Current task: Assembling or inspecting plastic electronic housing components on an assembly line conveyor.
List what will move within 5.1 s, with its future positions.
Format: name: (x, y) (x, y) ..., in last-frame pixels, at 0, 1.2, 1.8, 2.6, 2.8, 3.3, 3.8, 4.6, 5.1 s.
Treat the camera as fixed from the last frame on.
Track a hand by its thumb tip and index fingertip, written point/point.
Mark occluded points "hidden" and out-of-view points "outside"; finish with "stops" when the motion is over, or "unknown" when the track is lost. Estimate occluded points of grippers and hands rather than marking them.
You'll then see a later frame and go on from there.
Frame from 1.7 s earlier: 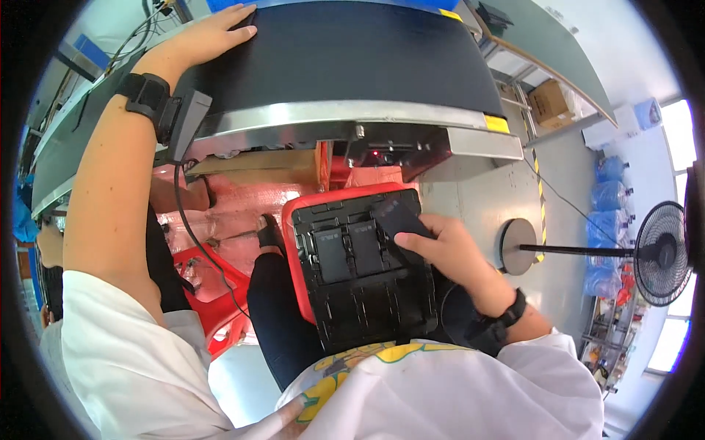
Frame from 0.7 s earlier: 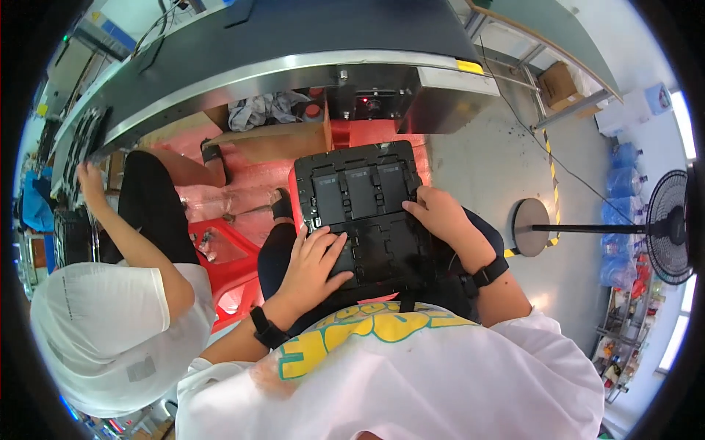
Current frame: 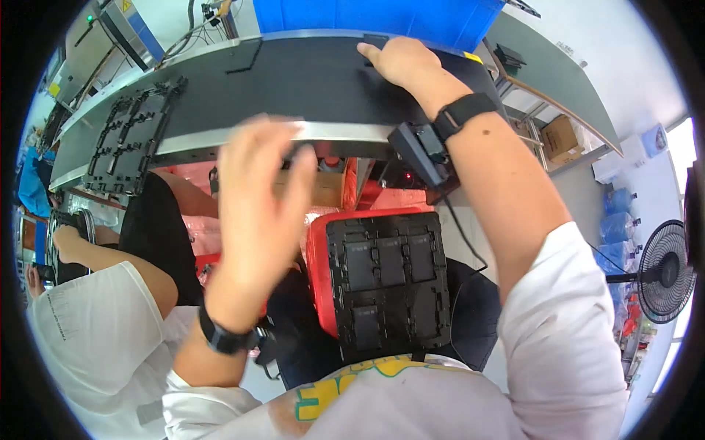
black rectangular plastic housing: (374, 48) (409, 300) (401, 295) hidden hidden hidden hidden hidden hidden
black rectangular plastic housing: (243, 55) (401, 280) (380, 309) hidden hidden hidden hidden hidden hidden
black rectangular plastic housing: hidden hidden hidden (250, 171) (250, 171) (250, 171) (250, 171) (250, 171) (414, 44)
black rectangular plastic housing: hidden hidden hidden (139, 231) (139, 231) (139, 231) (139, 231) (139, 231) (324, 46)
black molded plastic tray: (132, 136) (132, 136) (132, 136) (389, 293) (391, 289) (389, 287) (381, 276) (388, 286) (388, 286)
left hand: (315, 161)/(305, 131) (401, 305)/(407, 247) (371, 248)/(354, 222) (322, 292)/(315, 277) (334, 285)/(331, 273) (337, 287)/(335, 273) (334, 277)/(334, 266) (287, 99)/(274, 77) (331, 61)/(322, 31)
right hand: (370, 55)/(393, 59) (416, 323)/(434, 315) (412, 317)/(430, 311) (422, 286)/(436, 263) (416, 282)/(438, 257) (423, 290)/(432, 279) (423, 279)/(428, 275) (456, 56)/(446, 74) (402, 52)/(423, 64)

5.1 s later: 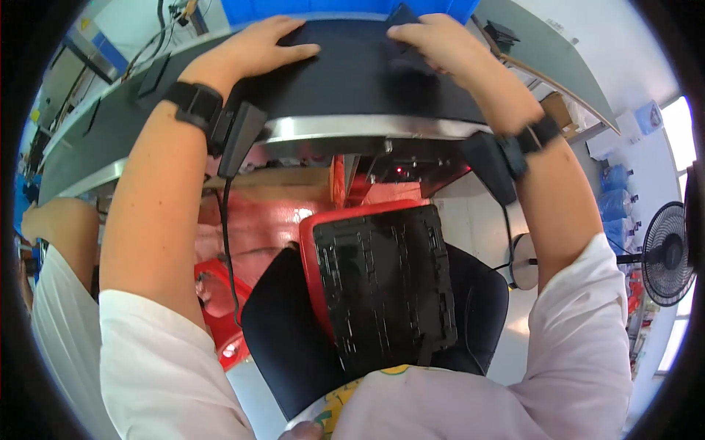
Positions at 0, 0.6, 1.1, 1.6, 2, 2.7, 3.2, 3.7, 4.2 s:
black rectangular plastic housing: (403, 24) (388, 256) (387, 265) stops
black rectangular plastic housing: (291, 36) (381, 273) (367, 273) (358, 272) stops
black rectangular plastic housing: (153, 75) (153, 75) (153, 75) (325, 31) (404, 239) (416, 255) (422, 259) stops
black rectangular plastic housing: (91, 115) (91, 115) (91, 115) (91, 115) (179, 71) (290, 48) (366, 340) (363, 327) (376, 339)
black rectangular plastic housing: hidden hidden (108, 114) (108, 114) (108, 114) (108, 114) (108, 114) (108, 114) (374, 42)
left hand: (307, 52)/(295, 21) (373, 275)/(364, 199) (376, 296)/(374, 260) (385, 294)/(395, 253) (231, 41)/(231, 16) (324, 83)/(286, 35) (366, 358)/(365, 311) (369, 343)/(358, 309) (322, 209)/(324, 166)
right hand: (386, 36)/(411, 49) (381, 281)/(406, 273) (358, 33)/(387, 60) (319, 38)/(341, 35) (410, 229)/(434, 239) (401, 290)/(413, 257) (422, 381)/(423, 371) (466, 292)/(472, 281) (349, 34)/(372, 35)

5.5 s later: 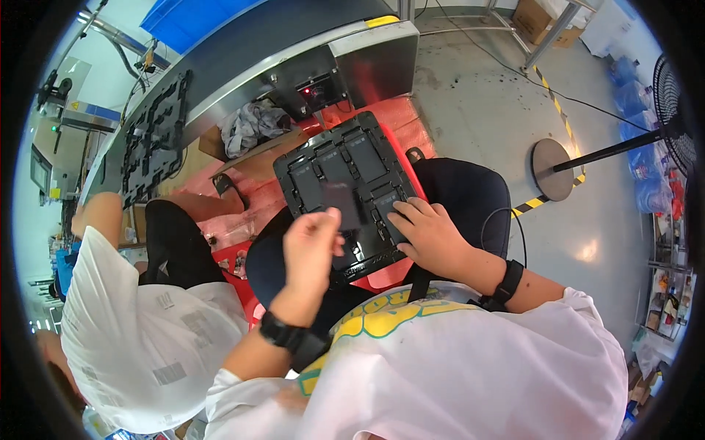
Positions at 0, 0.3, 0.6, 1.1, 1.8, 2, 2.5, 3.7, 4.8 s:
black rectangular plastic housing: (343, 207) (371, 228) (364, 229) (364, 229) hidden hidden hidden hidden hidden
black rectangular plastic housing: hidden hidden hidden hidden (130, 100) (130, 100) (130, 100) outside (326, 167)
black rectangular plastic housing: hidden hidden hidden hidden (103, 146) (103, 146) (103, 146) (205, 45) (295, 184)
black molded plastic tray: (155, 137) (155, 137) (155, 137) (235, 87) (306, 201) (330, 209) (353, 200) (346, 196) (346, 196)
left hand: (333, 211)/(334, 219) (364, 238)/(359, 245) (332, 213)/(327, 206) (199, 138)/(219, 132) (261, 239)/(282, 249) (306, 247)/(305, 260) (329, 221)/(323, 212) (219, 60)/(203, 29) (327, 203)/(313, 165)
right hand: (403, 247)/(396, 221) (405, 254)/(394, 225) (395, 264)/(378, 236) (389, 267)/(375, 256) (386, 214)/(395, 192) (406, 211)/(419, 219) (424, 198)/(425, 191) (323, 12)/outside (318, 139)/(311, 126)

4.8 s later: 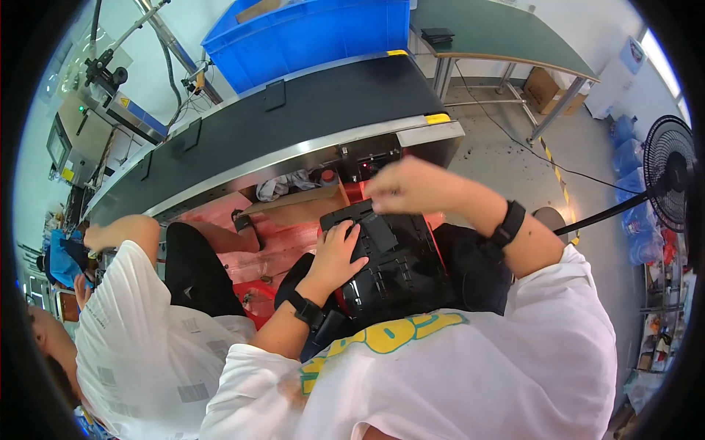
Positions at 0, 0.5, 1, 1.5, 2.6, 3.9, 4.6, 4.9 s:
black rectangular plastic housing: (274, 96) (274, 96) (345, 164) (400, 222) stops
black rectangular plastic housing: (192, 134) (192, 134) (192, 134) (297, 87) (359, 284) (371, 297) stops
black rectangular plastic housing: (145, 166) (145, 166) (145, 166) (145, 166) (145, 166) (420, 273) stops
black rectangular plastic housing: hidden hidden (155, 155) (155, 155) (155, 155) (328, 115) (403, 285) (401, 294)
left hand: (365, 260)/(358, 226) (382, 278)/(381, 248) (301, 134)/(292, 103) (312, 98)/(301, 75) (365, 291)/(358, 266) (349, 125)/(320, 92) (397, 302)/(395, 262) (384, 283)/(379, 256)
right hand: (381, 210)/(373, 196) (337, 85)/(332, 56) (382, 93)/(370, 68) (412, 249)/(391, 213) (373, 147)/(368, 133) (429, 270)/(441, 283) (430, 267)/(448, 269) (389, 175)/(382, 149)

